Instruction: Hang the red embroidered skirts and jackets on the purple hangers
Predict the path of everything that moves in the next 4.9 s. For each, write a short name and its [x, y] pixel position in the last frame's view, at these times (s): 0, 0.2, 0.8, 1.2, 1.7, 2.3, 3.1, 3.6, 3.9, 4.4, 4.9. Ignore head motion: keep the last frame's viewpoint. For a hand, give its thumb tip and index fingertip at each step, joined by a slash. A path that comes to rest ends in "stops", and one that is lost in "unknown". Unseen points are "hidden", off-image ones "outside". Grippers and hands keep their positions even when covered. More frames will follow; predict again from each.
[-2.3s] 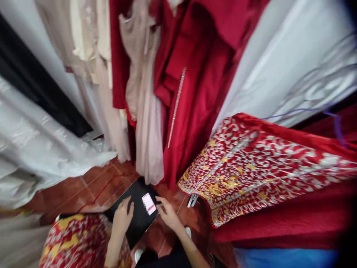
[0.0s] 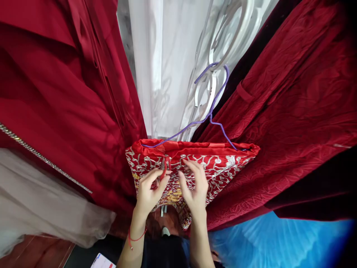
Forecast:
red embroidered skirt: [184, 179] [191, 177] [196, 175] [195, 175] [190, 175] [189, 178] [192, 176] [192, 177] stops
left hand: [166, 176]/[169, 174] [161, 175]/[164, 172] [164, 157]/[168, 161] [163, 159]/[162, 162] [147, 176]/[142, 186] [131, 177]/[120, 169] [159, 158]/[164, 151] [158, 166]/[166, 159] [160, 166]/[167, 162] [166, 171]/[169, 165] [167, 171]/[170, 165]
right hand: [183, 173]/[184, 163] [168, 169]/[167, 160] [168, 153]/[168, 163] [167, 159]/[176, 172] [178, 176]/[177, 179] [203, 177]/[208, 169] [164, 174]/[160, 161] [163, 170]/[165, 169] [164, 171]/[164, 172] [163, 175]/[163, 177] [163, 177]/[163, 180]

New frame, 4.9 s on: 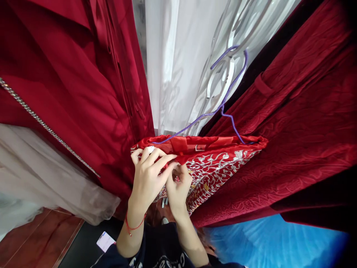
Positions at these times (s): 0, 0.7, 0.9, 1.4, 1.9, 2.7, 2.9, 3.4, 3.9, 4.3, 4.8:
red embroidered skirt: [195, 170] [195, 172] [196, 171] [193, 171] [192, 169] [191, 173] [187, 173] [188, 183] [185, 203] [173, 202] [164, 206]
left hand: [173, 161]/[176, 155] [179, 150]/[185, 149] [175, 159]/[183, 152] [174, 151]/[173, 153] [171, 151]/[171, 148] [136, 137]/[137, 129] [131, 132]/[134, 134] [146, 148]/[148, 153] [140, 164]/[144, 168] [138, 163]/[139, 168] [139, 175]/[140, 169]
right hand: [169, 167]/[168, 169] [168, 164]/[164, 168] [172, 165]/[167, 166] [168, 162]/[161, 166] [164, 179]/[162, 186] [251, 165]/[247, 160] [263, 168]/[255, 160] [245, 176]/[242, 175] [224, 195]/[223, 195] [207, 190]/[209, 184] unknown

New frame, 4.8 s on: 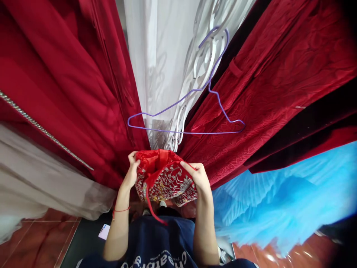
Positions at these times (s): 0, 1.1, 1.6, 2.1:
red embroidered skirt: [165, 180] [191, 193] [167, 250] outside
left hand: [138, 158]/[137, 153] [183, 179]/[177, 171] [163, 233]/[161, 236] unknown

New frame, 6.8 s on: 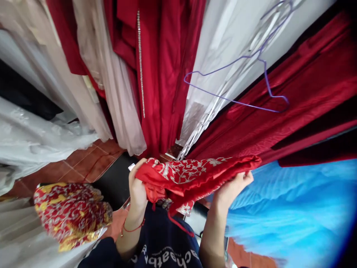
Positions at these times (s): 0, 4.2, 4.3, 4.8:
red embroidered skirt: [190, 180] [258, 111] [254, 111] [242, 103]
left hand: [145, 167]/[148, 159] [218, 80]/[211, 82] [218, 79]/[211, 81] [236, 63]/[235, 58]
right hand: [236, 169]/[237, 159] outside [354, 82]/outside [313, 67]/[310, 63]

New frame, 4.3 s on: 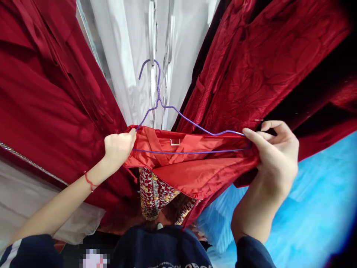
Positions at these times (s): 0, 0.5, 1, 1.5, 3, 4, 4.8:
red embroidered skirt: [181, 170] [164, 169] [149, 167] [148, 165] [153, 169] [162, 161] [159, 158]
left hand: [135, 133]/[132, 133] [139, 121]/[137, 114] [99, 122]/[104, 121] [111, 140]/[115, 131] [123, 142]/[122, 129] [127, 167]/[128, 166] [132, 176]/[131, 177]
right hand: [243, 130]/[262, 128] [206, 119]/[203, 116] [189, 145]/[185, 129] [159, 148]/[157, 136] [124, 99]/[125, 92] [131, 168]/[131, 173] [128, 173]/[131, 176]

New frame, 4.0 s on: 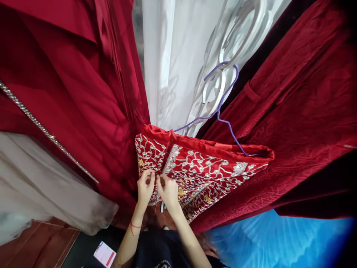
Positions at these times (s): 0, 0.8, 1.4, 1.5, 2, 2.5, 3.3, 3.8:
red embroidered skirt: [192, 171] [190, 168] [184, 168] [183, 168] [181, 169] [184, 169] [179, 171] [183, 175]
left hand: [153, 172]/[153, 171] [157, 181]/[155, 182] [156, 188]/[154, 191] [156, 187]/[153, 190] [159, 185]/[159, 188] [162, 182]/[157, 190] [163, 179]/[158, 186] [156, 183]/[153, 190]
right hand: [159, 174]/[158, 179] [157, 179]/[158, 183] [155, 189]/[153, 195] [155, 188]/[153, 194] [157, 180]/[153, 183] [162, 161]/[156, 163] [169, 142]/[171, 151] unknown

